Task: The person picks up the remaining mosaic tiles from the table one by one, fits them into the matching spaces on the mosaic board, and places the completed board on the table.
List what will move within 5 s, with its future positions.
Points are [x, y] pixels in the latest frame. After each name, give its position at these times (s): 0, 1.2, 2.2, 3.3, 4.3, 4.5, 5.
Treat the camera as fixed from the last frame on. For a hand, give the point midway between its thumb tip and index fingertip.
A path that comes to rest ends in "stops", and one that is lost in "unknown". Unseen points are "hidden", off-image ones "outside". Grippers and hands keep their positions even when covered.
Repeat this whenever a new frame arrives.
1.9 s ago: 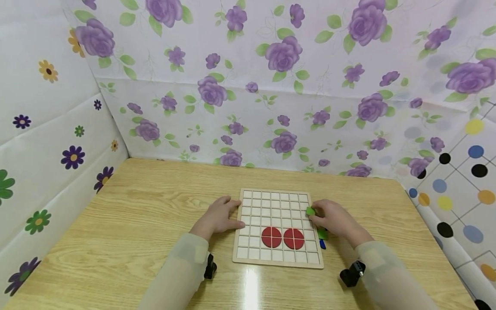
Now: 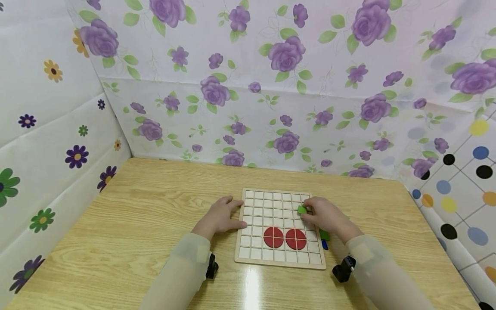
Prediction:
green square tile: [302, 210] [295, 210] [293, 209] [289, 208] stops
right hand: [297, 211] [290, 211] [288, 212] [284, 209] stops

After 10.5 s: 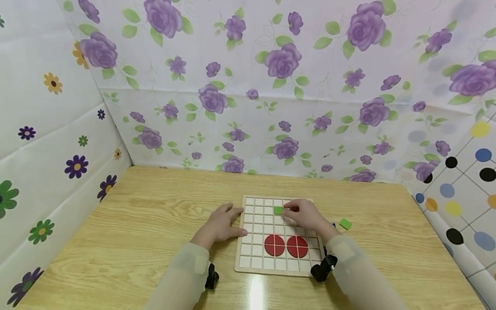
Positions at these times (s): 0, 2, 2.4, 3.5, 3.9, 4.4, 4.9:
right hand: [279, 208] [303, 214] [309, 215] [318, 218] [325, 216] [335, 214] [344, 216]

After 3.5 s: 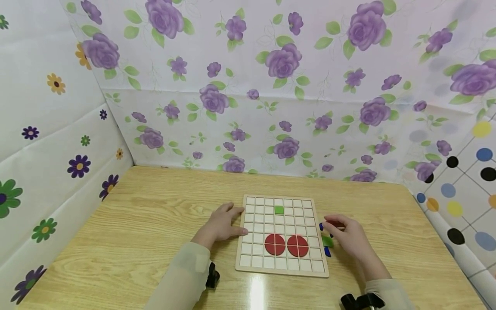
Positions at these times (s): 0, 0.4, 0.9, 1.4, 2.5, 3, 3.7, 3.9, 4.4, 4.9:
green square tile: [347, 223] [347, 223] [347, 223] [347, 223] [346, 222] [345, 223] [344, 222] [343, 222] [337, 221] [330, 219]
right hand: [319, 218] [325, 215] [336, 214] [344, 216] [340, 222] [340, 222] [340, 220] [339, 220] [333, 219] [327, 216]

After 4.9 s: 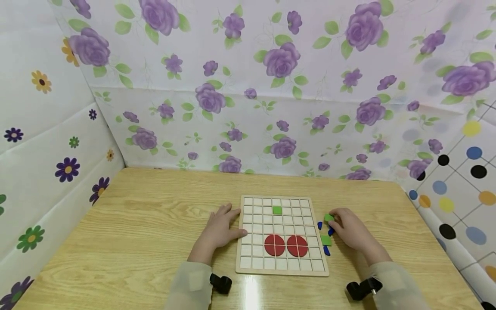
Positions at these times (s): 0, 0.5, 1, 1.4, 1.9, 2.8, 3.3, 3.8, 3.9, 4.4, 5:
green square tile: [329, 218] [326, 219] [321, 216] [317, 214] [313, 213] [307, 212] [305, 209] [303, 208] stops
right hand: [324, 215] [321, 216] [317, 213] [312, 211] [308, 211] [303, 209] [300, 207] [298, 206] stops

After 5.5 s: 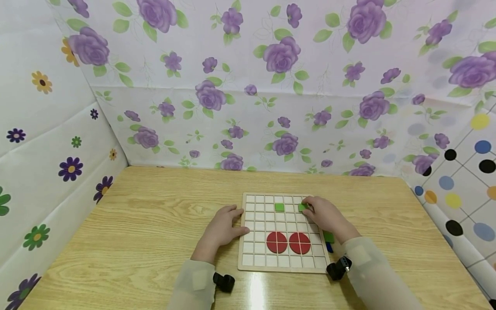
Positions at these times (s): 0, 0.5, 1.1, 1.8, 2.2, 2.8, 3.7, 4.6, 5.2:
right hand: [298, 205] [297, 206] [300, 207] [299, 209] [301, 210] [314, 210] [321, 225] [322, 231] [324, 233]

